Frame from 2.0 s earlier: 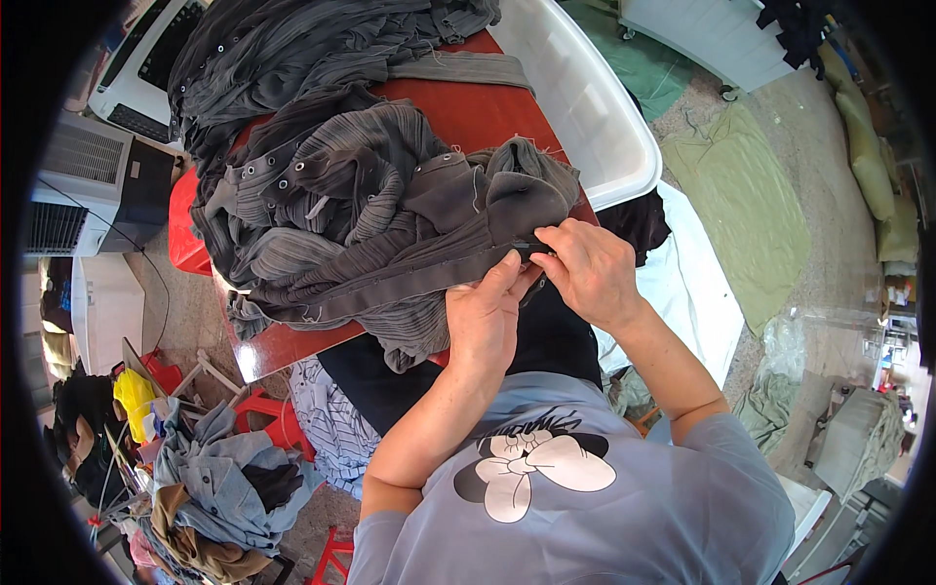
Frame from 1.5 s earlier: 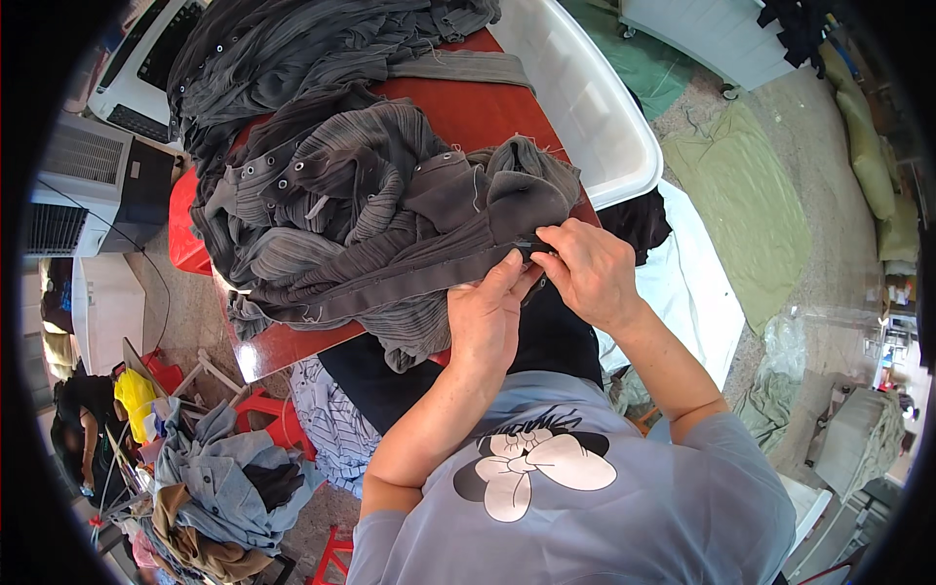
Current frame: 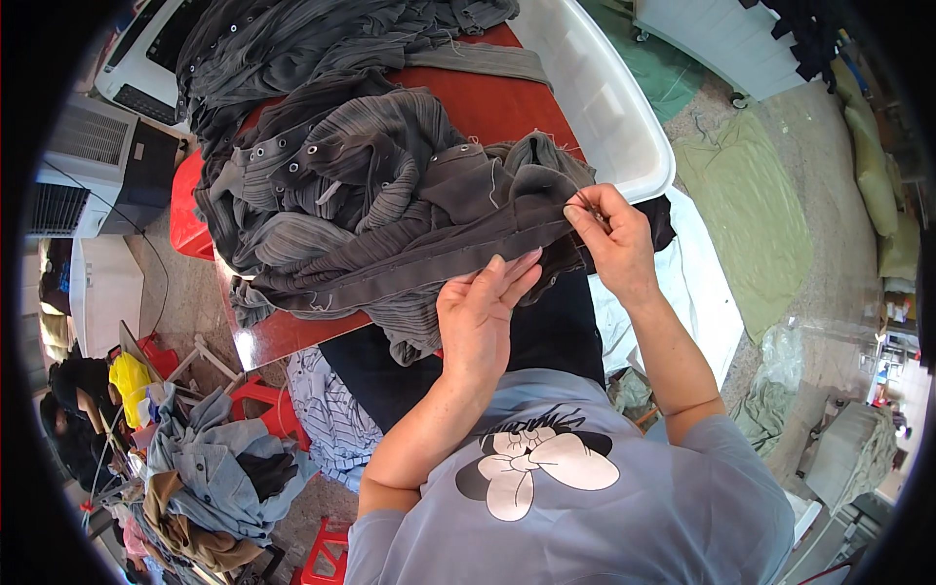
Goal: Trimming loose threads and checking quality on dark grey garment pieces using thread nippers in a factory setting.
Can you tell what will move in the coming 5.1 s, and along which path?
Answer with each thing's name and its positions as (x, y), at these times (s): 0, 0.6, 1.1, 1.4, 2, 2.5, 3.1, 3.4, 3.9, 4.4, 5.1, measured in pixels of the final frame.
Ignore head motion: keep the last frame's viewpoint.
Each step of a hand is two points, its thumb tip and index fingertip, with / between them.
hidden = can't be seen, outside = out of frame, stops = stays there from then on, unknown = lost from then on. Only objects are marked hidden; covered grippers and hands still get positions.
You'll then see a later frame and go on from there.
dark grey ribbed garment with snap buttons: (407, 222) (401, 225) (403, 224) (404, 223) (402, 224) (400, 220) (396, 210) (392, 202) (382, 205) stops
small metal thread nippers: (591, 209) (527, 241) (528, 242) (526, 238) (525, 244) (521, 228) (533, 222) (499, 246) (482, 240) (481, 251) (475, 248)
left hand: (500, 258)/(519, 257) (486, 260)/(503, 247) (486, 258)/(504, 250) (488, 257)/(502, 239) (488, 257)/(504, 244) (520, 292)/(523, 285) (466, 236)/(461, 232) (448, 224)/(445, 227) (438, 220)/(438, 220) (442, 267)/(425, 222) (444, 264)/(424, 219)
right hand: (566, 211)/(572, 208) (524, 255)/(532, 229) (524, 253)/(532, 229) (524, 249)/(531, 225) (524, 253)/(530, 232) (525, 239)/(531, 221) (528, 230)/(532, 212) (504, 258)/(506, 232) (492, 252)/(496, 236) (492, 262)/(492, 237) (489, 261)/(486, 239)

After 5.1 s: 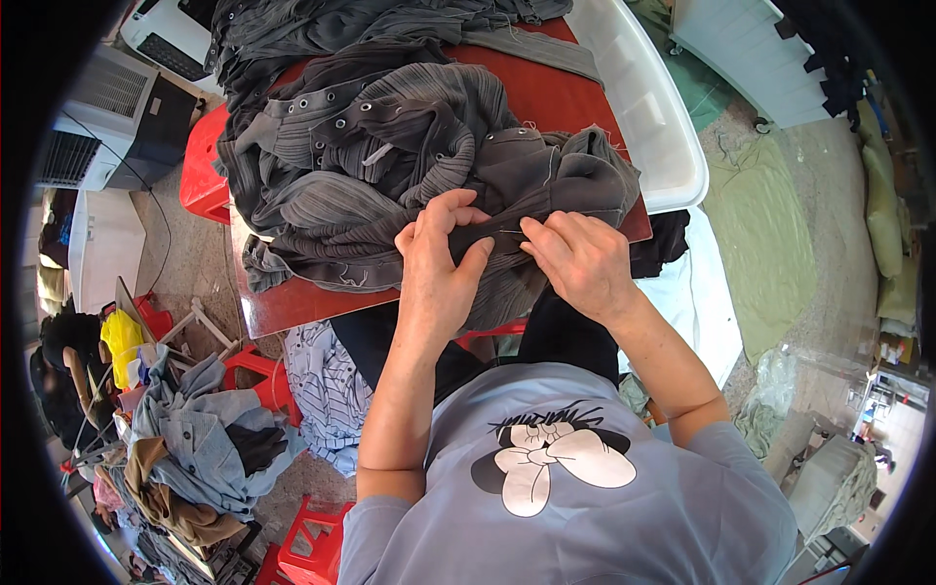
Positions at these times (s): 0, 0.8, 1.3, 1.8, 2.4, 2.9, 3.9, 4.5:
dark grey ribbed garment with snap buttons: (431, 180) (420, 187) (420, 189) stops
small metal thread nippers: (518, 233) (502, 238) (493, 234) (492, 239) (487, 235) (488, 237) hidden (493, 241)
left hand: (483, 245)/(470, 197) (461, 257)/(451, 232) (458, 254)/(454, 239) (451, 247)/(451, 240) (451, 251)/(452, 244) stops
right hand: (529, 248)/(531, 224) (512, 245)/(517, 226) (507, 242)/(509, 226) (503, 248)/(502, 229) (494, 246)/(495, 224) (495, 249)/(495, 227) unknown

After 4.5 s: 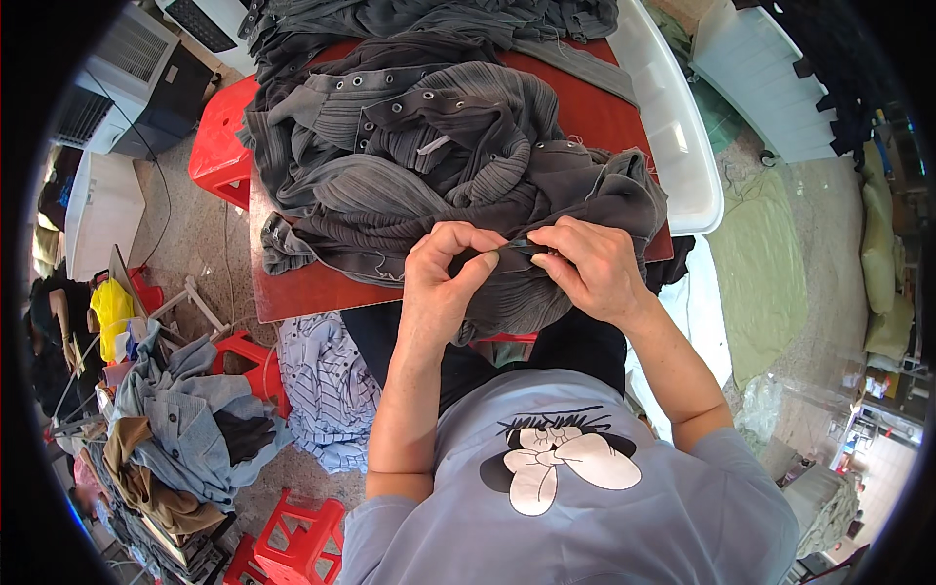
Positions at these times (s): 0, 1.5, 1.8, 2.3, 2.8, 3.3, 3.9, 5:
small metal thread nippers: (531, 246) (558, 246) (547, 247) (535, 247) (535, 250) (539, 246) (543, 243) (470, 260)
left hand: (492, 257)/(492, 251) (513, 257)/(508, 244) (507, 255)/(504, 244) (507, 260)/(504, 248) (507, 260)/(502, 251) (508, 258)/(503, 249) (506, 261)/(504, 246) (449, 272)/(424, 201)

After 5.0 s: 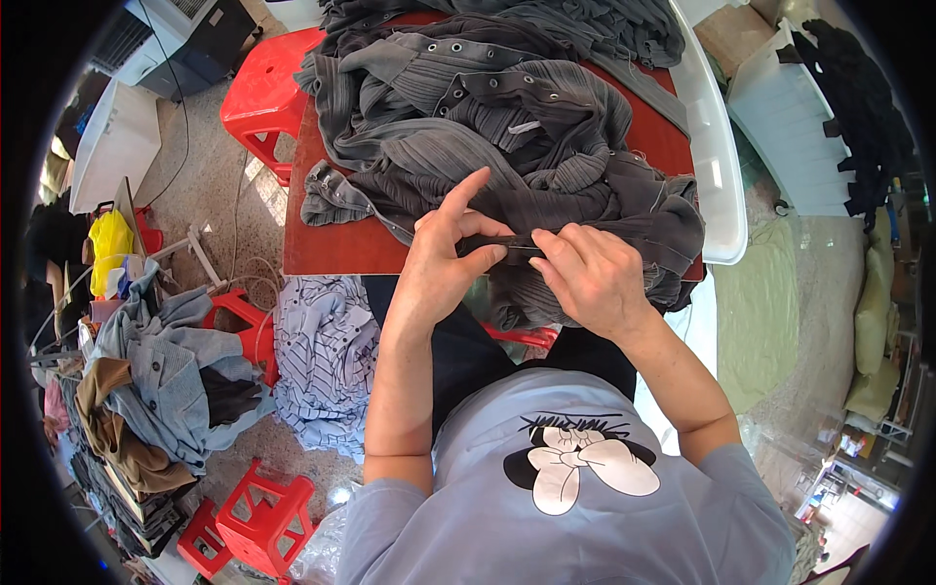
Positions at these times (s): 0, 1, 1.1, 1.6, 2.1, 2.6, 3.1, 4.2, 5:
small metal thread nippers: (528, 246) (530, 244) (529, 245) (569, 247) (621, 222) (547, 228) (535, 229) (581, 222) (566, 231)
left hand: (503, 255)/(489, 181) (502, 246)/(470, 169) (502, 246)/(471, 170) (503, 246)/(478, 171) (509, 254)/(510, 220) (501, 234)/(513, 224) (504, 240)/(517, 226) (496, 254)/(498, 239) (472, 240)/(471, 219)
right hand: (539, 262)/(541, 235) (542, 258)/(547, 235) (539, 259)/(542, 234) (544, 253)/(552, 231) (596, 229)/(601, 224) (548, 246)/(561, 218) (538, 241)/(548, 219) (550, 236)/(561, 227) (540, 249)/(541, 237)

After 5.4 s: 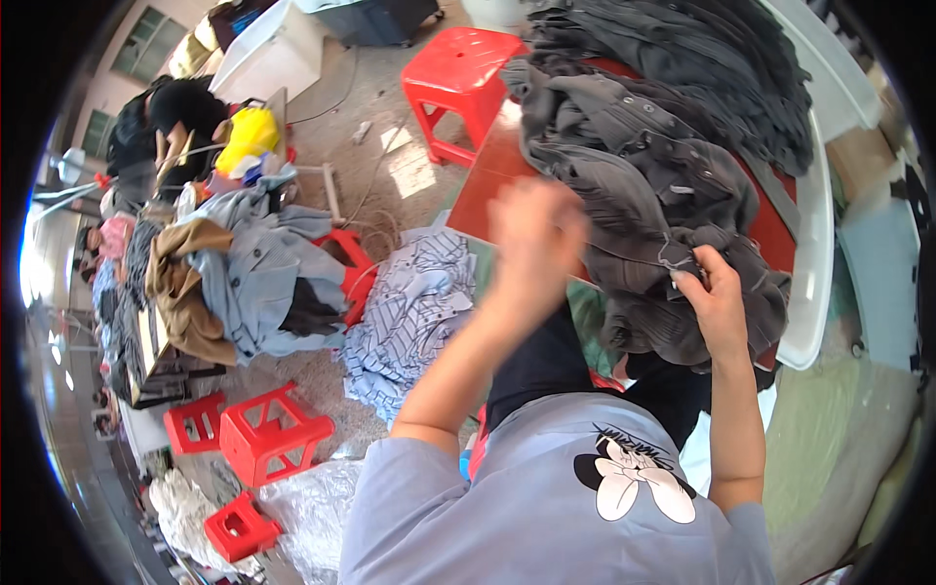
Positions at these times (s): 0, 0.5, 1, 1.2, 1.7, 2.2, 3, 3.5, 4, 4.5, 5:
small metal thread nippers: (696, 271) (678, 302) (676, 304) (668, 292) (667, 291) (659, 290) (682, 308) (710, 300) (683, 294) (681, 292) (692, 299)
left hand: (570, 231)/(569, 214) (608, 247)/(632, 272) (618, 280)/(607, 286) (622, 282)/(610, 282) (620, 279)/(610, 285) (625, 281)/(612, 286) (599, 257)/(620, 257) (627, 276)/(640, 269) (649, 289)/(656, 272) (648, 290)/(654, 272) (638, 283)/(651, 271)
right hand: (670, 273)/(674, 267) (649, 299)/(663, 282) (648, 310)/(670, 288) (657, 305)/(678, 284) (656, 301)/(677, 280) (651, 297)/(671, 276) (662, 307)/(666, 308) (692, 298)/(693, 303) (670, 307)/(695, 290) (666, 302)/(688, 289) (671, 296)/(677, 291)

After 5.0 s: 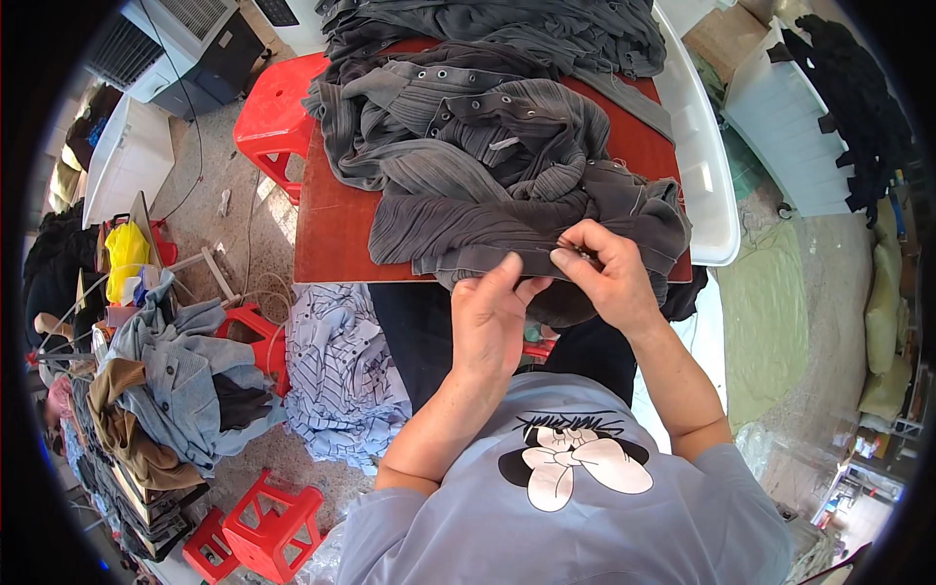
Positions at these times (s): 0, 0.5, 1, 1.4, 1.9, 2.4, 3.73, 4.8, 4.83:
small metal thread nippers: (579, 252) (566, 260) (580, 238) (572, 257) (582, 251) (562, 258) (552, 255) (565, 255) (573, 251)
right hand: (553, 258)/(560, 249) (550, 267)/(565, 243) (557, 252)/(568, 231) (549, 269)/(560, 248) (555, 259)/(558, 229) (547, 270)/(560, 251) (553, 268)/(568, 247) stops

